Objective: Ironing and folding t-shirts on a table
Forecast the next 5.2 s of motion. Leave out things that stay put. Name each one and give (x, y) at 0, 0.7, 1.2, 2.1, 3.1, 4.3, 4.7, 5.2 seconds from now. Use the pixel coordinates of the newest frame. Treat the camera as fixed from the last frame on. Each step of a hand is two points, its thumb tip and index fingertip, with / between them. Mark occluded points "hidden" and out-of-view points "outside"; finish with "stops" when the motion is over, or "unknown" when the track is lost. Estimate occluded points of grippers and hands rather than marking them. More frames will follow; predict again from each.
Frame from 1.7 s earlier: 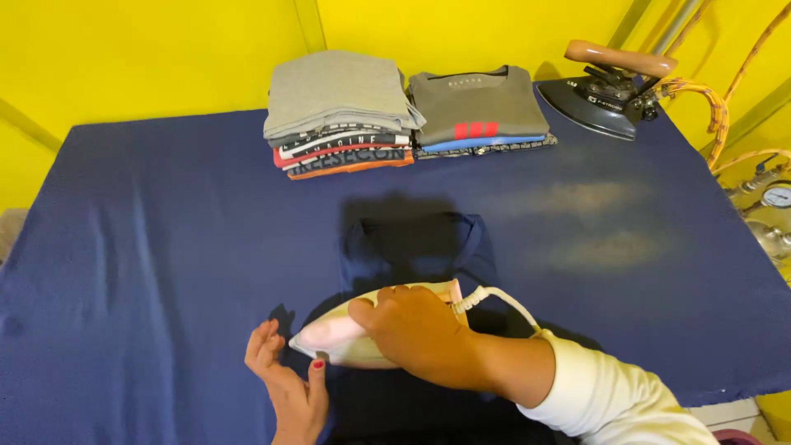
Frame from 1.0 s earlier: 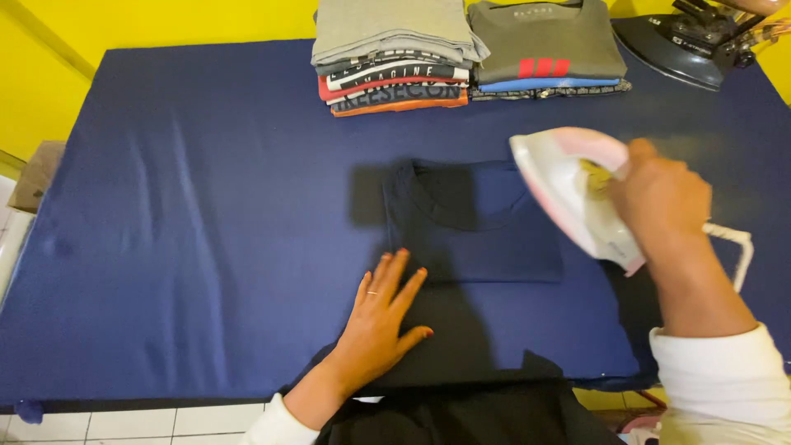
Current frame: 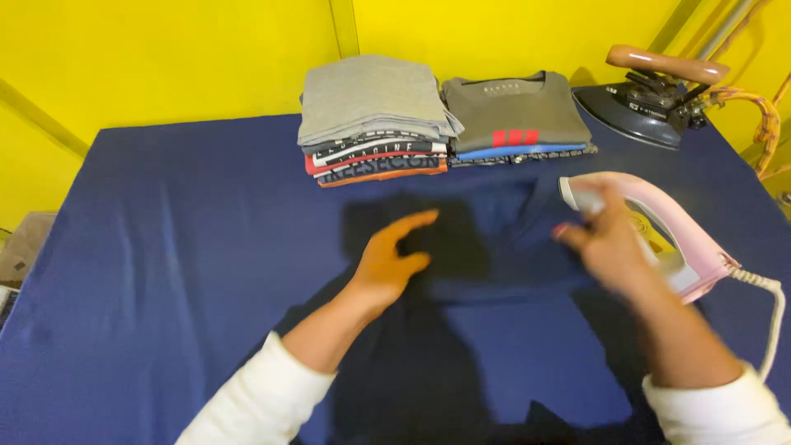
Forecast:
navy blue t-shirt: (492, 241) (513, 99) (510, 103) (506, 112) stops
light gray tank top: (372, 99) (372, 99) (372, 99) (372, 99) (366, 93) (478, 306) (475, 312) (476, 275)
left hand: (427, 259)/(436, 215) (479, 125)/(491, 99) (491, 179)/(493, 138) (436, 207)/(437, 193) (336, 172)/(318, 134) (401, 338)/(417, 330) (439, 297)/(427, 263) (433, 316)/(428, 269)
right hand: (553, 232)/(571, 187) (556, 77)/(567, 49) (498, 106)/(502, 93) (462, 154)/(457, 134) (427, 129)/(416, 111) (496, 388)/(472, 322) (471, 294)/(464, 271) (488, 243)/(470, 202)

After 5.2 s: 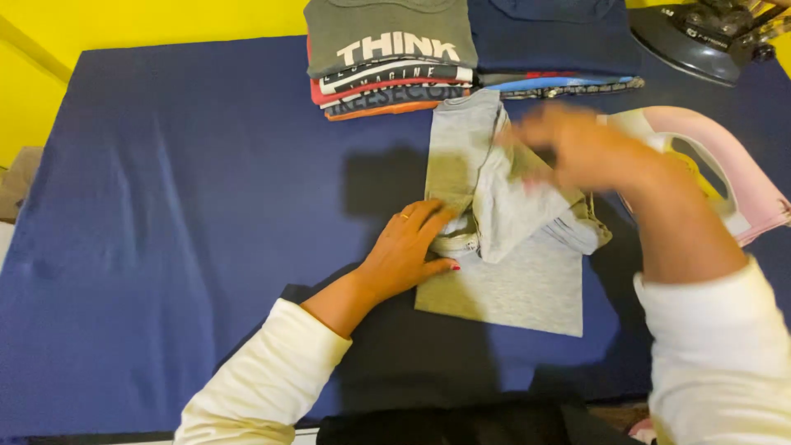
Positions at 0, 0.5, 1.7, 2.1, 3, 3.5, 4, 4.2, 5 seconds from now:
light gray tank top: (507, 222) (507, 215) (594, 132) (503, 258) (469, 259) (480, 206) (487, 215) (491, 218) (490, 228)
left hand: (456, 265)/(453, 216) (453, 129)/(423, 90) (534, 3)/(538, 14) (397, 236)/(396, 238) (409, 240)/(385, 218) (399, 160)/(388, 122) (409, 304)/(419, 289) (397, 289)/(406, 290) (461, 230)/(447, 178)
right hand: (524, 188)/(506, 142) (550, 121)/(594, 73) (752, 55)/(767, 45) (535, 391)/(515, 360) (483, 139)/(522, 127) (562, 113)/(595, 97) (587, 191)/(597, 157) (590, 211)/(603, 179) (484, 186)/(480, 145)

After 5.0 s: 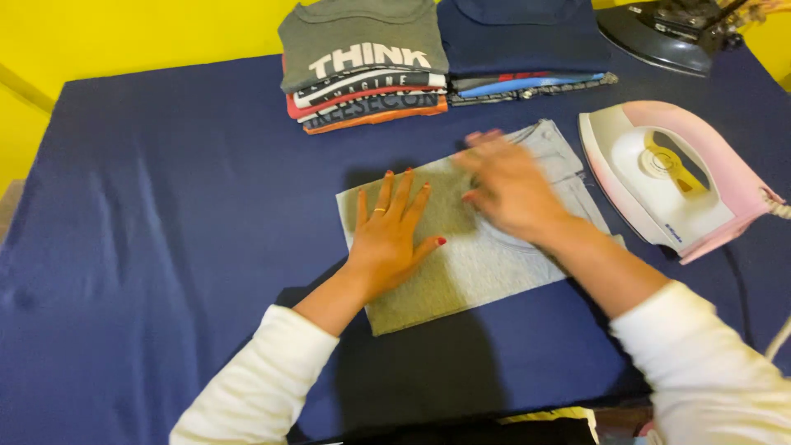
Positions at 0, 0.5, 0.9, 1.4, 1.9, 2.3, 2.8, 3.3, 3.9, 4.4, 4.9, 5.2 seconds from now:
pink and white iron: (670, 176) (670, 176) (670, 176) (655, 167) (408, 204) (467, 188) (572, 170) (520, 194) (411, 292) (402, 293) (408, 208) (496, 195)
left hand: (444, 239)/(427, 188) (467, 313)/(474, 250) (457, 306)/(471, 244) (350, 206)/(352, 191) (305, 195)/(306, 174) (372, 218)/(375, 187) (378, 233)/(375, 195) (364, 249)/(356, 195) (341, 221)/(361, 196) (303, 193)/(316, 172) (339, 209)/(334, 169) (422, 261)/(404, 195)
right hand: (465, 194)/(458, 154) (490, 296)/(469, 259) (619, 186)/(618, 150) (692, 170)/(632, 106) (421, 179)/(413, 160) (495, 154)/(491, 138) (607, 136)/(615, 125) (555, 173)/(567, 143) (442, 277)/(430, 274) (422, 278)/(411, 263) (429, 179)/(422, 164) (503, 178)/(515, 152)

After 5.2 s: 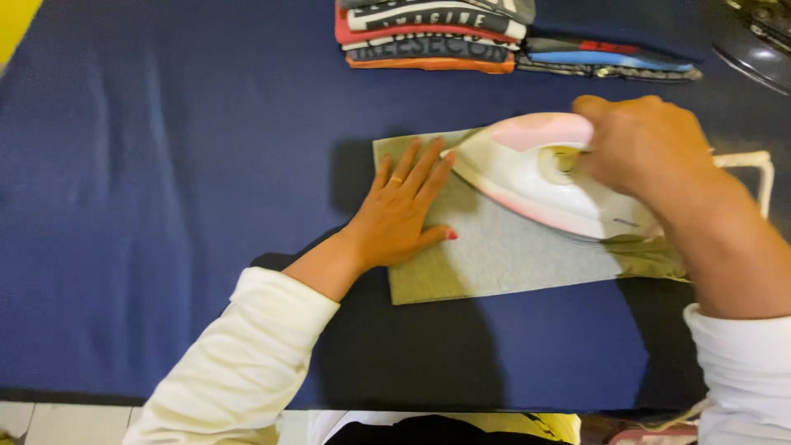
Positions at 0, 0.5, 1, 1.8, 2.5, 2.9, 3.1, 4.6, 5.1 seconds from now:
pink and white iron: (556, 176) (628, 195) (632, 186) (699, 171) (573, 130) (681, 133) (709, 208) (489, 259) (518, 279)
left hand: (454, 234)/(452, 157) (447, 235)/(447, 172) (447, 233)/(444, 173) (446, 231)/(452, 175) (439, 208)/(425, 152) (437, 228)/(428, 159) (446, 302)/(458, 212) (440, 229)/(464, 202) (439, 224)/(463, 198)
right hand: (569, 158)/(585, 131) (672, 177)/(670, 163) (681, 162)/(690, 160) (741, 157)/(755, 143) (599, 115)/(602, 91) (741, 117)/(732, 90) (784, 195)/outside (542, 248)/(537, 237) (569, 268)/(566, 253)

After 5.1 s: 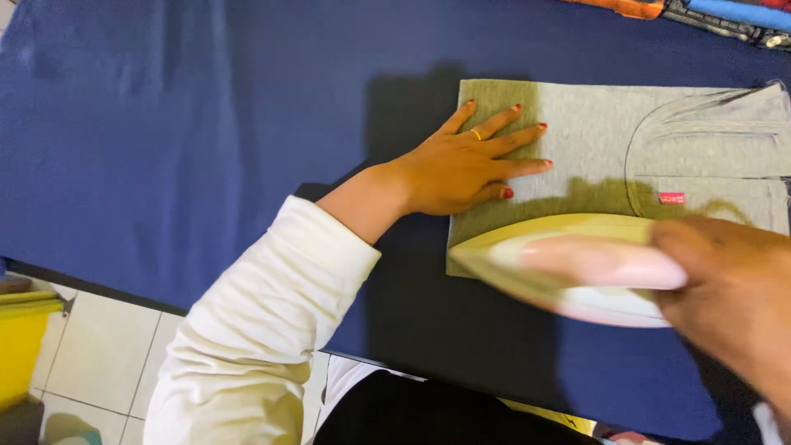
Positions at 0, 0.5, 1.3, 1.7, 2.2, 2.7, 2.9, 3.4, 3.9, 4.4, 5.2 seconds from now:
pink and white iron: (587, 269) (743, 269) outside outside (706, 132) outside outside (646, 101) outside (560, 157) (669, 256)
left hand: (513, 191)/(549, 166) (536, 284)/(578, 221) (532, 281)/(580, 223) (534, 281)/(580, 224) (524, 200)/(534, 124) (528, 196)/(537, 114) (499, 163)/(494, 80) (477, 164)/(460, 72) (478, 160)/(481, 63) (455, 69)/(469, 51) (525, 199)/(564, 112)
right hand: (655, 272)/(659, 255) outside outside outside (755, 128)/(771, 96) outside outside (695, 78)/(717, 44) outside (615, 135)/(614, 108) (730, 252)/(735, 225)

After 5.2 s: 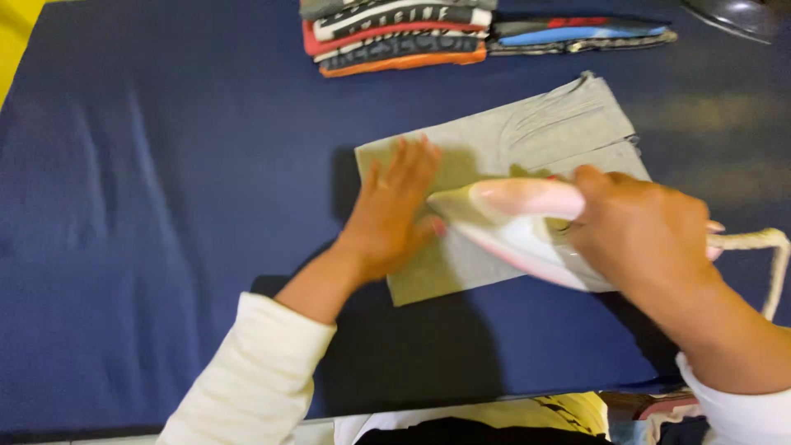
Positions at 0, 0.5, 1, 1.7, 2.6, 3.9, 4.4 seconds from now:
pink and white iron: (544, 232) (691, 166) (743, 147) stops
light gray tank top: (501, 167) (501, 167) (514, 193) (548, 182) (582, 176) (481, 185) (481, 185)
left hand: (439, 225)/(436, 151) (444, 239)/(439, 176) (393, 194)/(365, 152) (425, 174)/(411, 116) (561, 226)/(570, 167) (471, 230)/(451, 146) (497, 276)/(521, 200)
right hand: (594, 214)/(589, 192) (740, 156)/(764, 134) (527, 170)/(530, 95) (505, 140)/(489, 105) (625, 145)/(635, 125) (464, 201)/(467, 132) (613, 129)/(605, 117)

